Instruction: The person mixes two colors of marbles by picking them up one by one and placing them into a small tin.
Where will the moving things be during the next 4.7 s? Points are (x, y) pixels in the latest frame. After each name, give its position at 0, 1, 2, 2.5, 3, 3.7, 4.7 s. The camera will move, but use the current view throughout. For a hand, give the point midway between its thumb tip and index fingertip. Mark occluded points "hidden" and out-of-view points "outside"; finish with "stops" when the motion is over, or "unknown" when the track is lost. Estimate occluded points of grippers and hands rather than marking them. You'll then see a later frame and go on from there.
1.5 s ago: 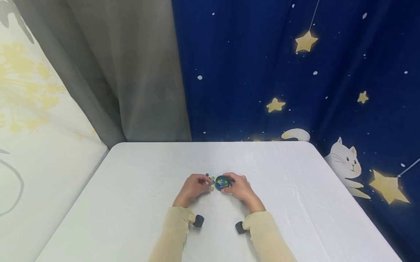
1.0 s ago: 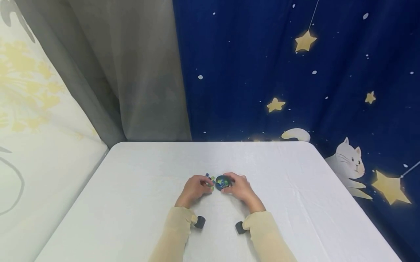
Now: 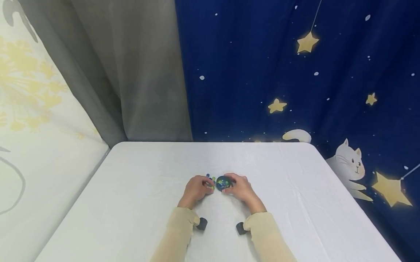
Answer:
light green marble: (213, 188) (214, 182) (219, 177) (223, 179) hidden hidden hidden
left hand: (209, 189) (210, 181) (216, 177) (219, 179) (215, 178) (210, 182) (209, 186)

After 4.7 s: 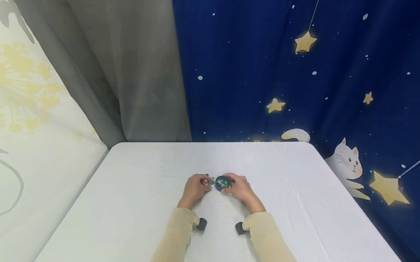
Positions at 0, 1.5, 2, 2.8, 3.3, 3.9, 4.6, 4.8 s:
light green marble: (206, 182) (208, 182) (212, 178) (219, 175) (221, 176) hidden hidden hidden
left hand: (207, 185) (205, 184) (209, 179) (215, 175) (217, 176) (214, 175) (209, 178) (209, 179)

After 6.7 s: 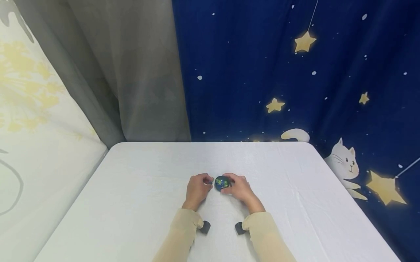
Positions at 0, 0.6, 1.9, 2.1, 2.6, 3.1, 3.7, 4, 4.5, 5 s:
blue marble: (212, 183) (212, 182) (215, 172) (215, 171) (218, 172) hidden hidden hidden hidden hidden
left hand: (208, 184) (207, 184) (211, 173) (212, 171) (214, 171) (215, 173) (209, 175) (209, 178) stops

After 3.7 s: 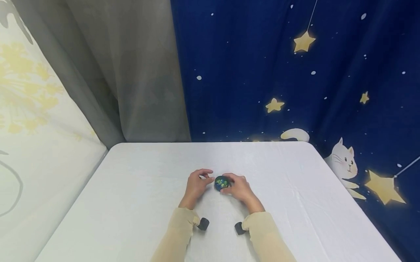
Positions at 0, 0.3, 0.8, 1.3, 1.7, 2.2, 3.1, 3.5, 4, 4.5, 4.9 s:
light green marble: hidden (211, 179) (211, 179) (212, 179) (212, 178) (211, 177) (215, 171) (217, 171) (219, 173) hidden hidden

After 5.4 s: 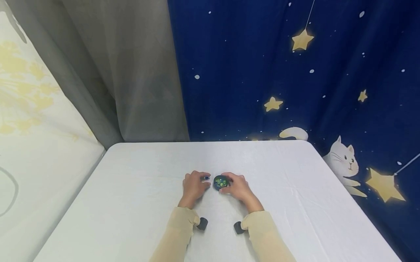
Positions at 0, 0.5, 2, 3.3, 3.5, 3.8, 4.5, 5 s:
blue marble: (207, 178) (207, 178) (207, 171) (218, 171) hidden hidden hidden hidden
left hand: (206, 180) (207, 181) (205, 171) (215, 171) (216, 171) (213, 171) (204, 174) (204, 178)

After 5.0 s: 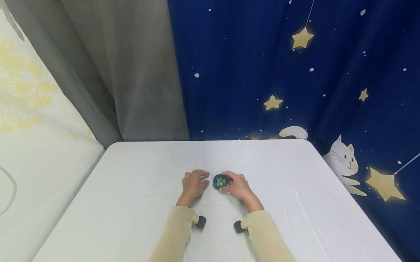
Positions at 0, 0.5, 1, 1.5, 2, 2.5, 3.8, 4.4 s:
blue marble: (205, 175) (205, 175) (204, 174) (204, 172) (208, 171) (213, 170) hidden hidden
left hand: (205, 178) (204, 178) (203, 176) (201, 172) (206, 170) stops

